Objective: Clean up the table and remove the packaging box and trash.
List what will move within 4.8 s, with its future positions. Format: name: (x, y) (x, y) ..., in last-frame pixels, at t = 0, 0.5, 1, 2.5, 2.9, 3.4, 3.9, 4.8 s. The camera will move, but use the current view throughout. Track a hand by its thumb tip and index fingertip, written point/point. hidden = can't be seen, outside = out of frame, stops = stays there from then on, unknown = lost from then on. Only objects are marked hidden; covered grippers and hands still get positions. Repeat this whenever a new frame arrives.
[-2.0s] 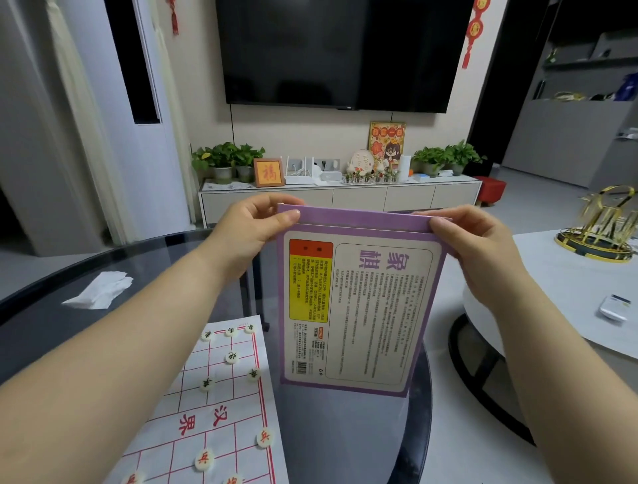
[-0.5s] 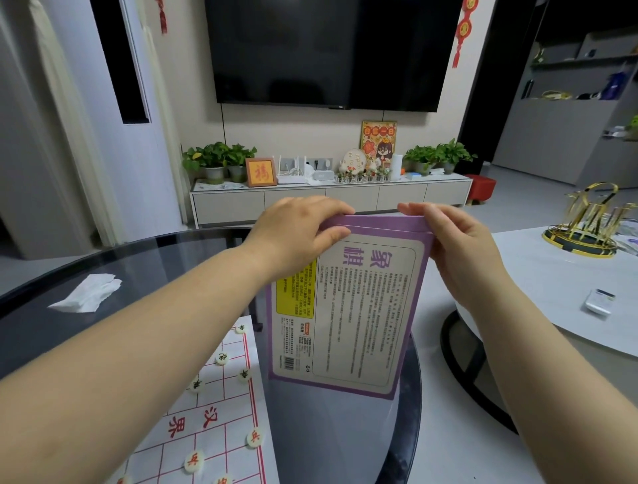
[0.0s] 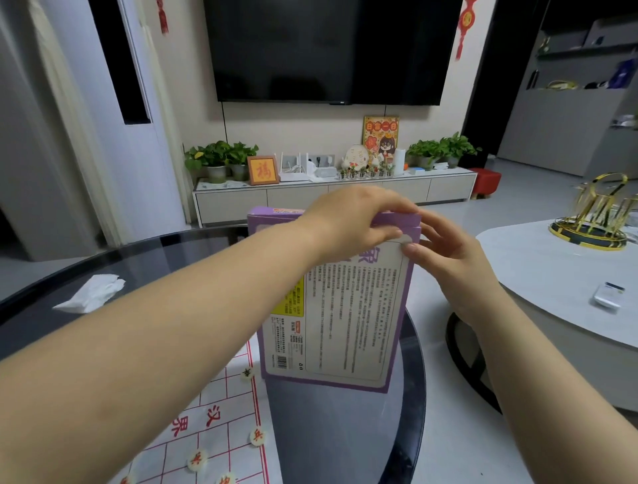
purple chess packaging box: (334, 299) (334, 300) (334, 301) (204, 262) (180, 252) (180, 260) (180, 262) (113, 271)
white tissue: (91, 293) (91, 293) (91, 293) (91, 293) (91, 293) (91, 293) (63, 297) (13, 341)
left hand: (403, 225)/(421, 204) (398, 230)/(416, 208) (313, 239)/(329, 201) (125, 271)/(128, 274) (67, 290)/(72, 282) (63, 323)/(73, 307) (62, 312)/(70, 301) outside
right hand: (396, 243)/(393, 208) (396, 244)/(395, 217) (399, 246)/(406, 207) (247, 251)/(247, 246) (196, 252)/(199, 248) (205, 254)/(203, 254) (208, 255)/(209, 255) (130, 288)/(133, 272)

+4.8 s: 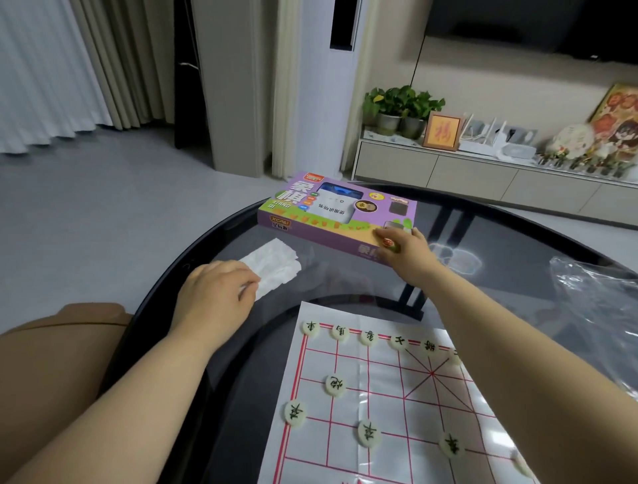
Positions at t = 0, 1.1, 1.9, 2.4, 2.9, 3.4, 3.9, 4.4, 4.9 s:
white tissue: (267, 267) (266, 268) (266, 268) (266, 268) (266, 268) (266, 268) (266, 268) (266, 268) (254, 269)
clear plastic bag: (601, 309) (601, 309) (541, 355) (530, 320) (469, 289) (303, 341) (229, 315) (217, 362) (196, 370)
left hand: (247, 292)/(252, 294) outside/(616, 330) outside outside unknown
right hand: (375, 245)/(374, 225) outside outside outside unknown

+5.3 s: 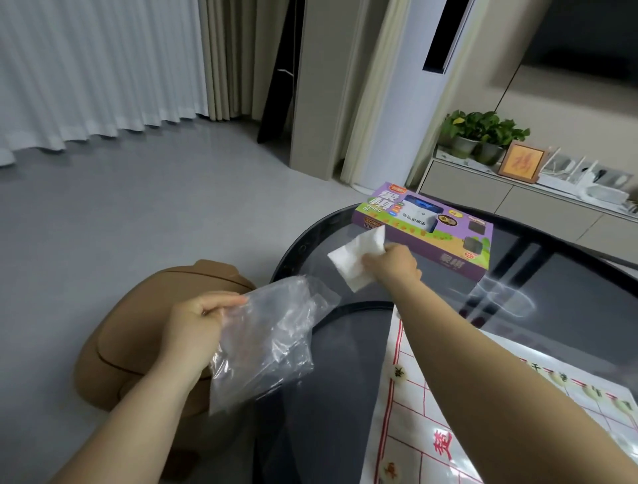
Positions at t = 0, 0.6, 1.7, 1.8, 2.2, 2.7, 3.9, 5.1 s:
white tissue: (357, 257) (275, 293) (112, 389) (79, 468) (139, 434) (247, 340) (165, 313) hidden
clear plastic bag: (267, 339) (253, 365) (119, 395) (83, 419) (143, 413) (255, 332) (173, 309) hidden
brown trash can lid: (155, 321) (155, 321) (155, 321) (155, 321) (155, 321) (165, 329) (181, 271) (176, 323)
left hand: (220, 303)/(247, 296) (177, 282)/(155, 236) (120, 426)/(129, 394) outside/(75, 461) (130, 389)/(104, 382) (157, 409)/(147, 359) (139, 311)/(147, 298) (165, 366)/(153, 381)
right hand: (367, 252)/(370, 249) (268, 305)/(269, 288) (151, 411)/(121, 395) (158, 423)/(126, 429) (146, 343)/(132, 366) (266, 317)/(258, 310) (243, 314)/(257, 277) (247, 315)/(265, 277)

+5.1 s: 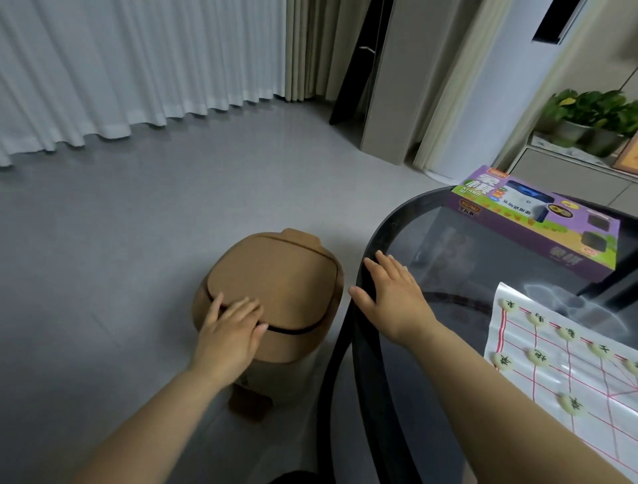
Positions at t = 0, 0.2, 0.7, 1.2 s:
left hand: (268, 317)/(252, 329) (265, 336)/(254, 346) (329, 315)/(332, 297) (483, 413)/(488, 393)
right hand: (347, 282)/(362, 249) (347, 281)/(362, 248) (413, 304)/(418, 261) outside

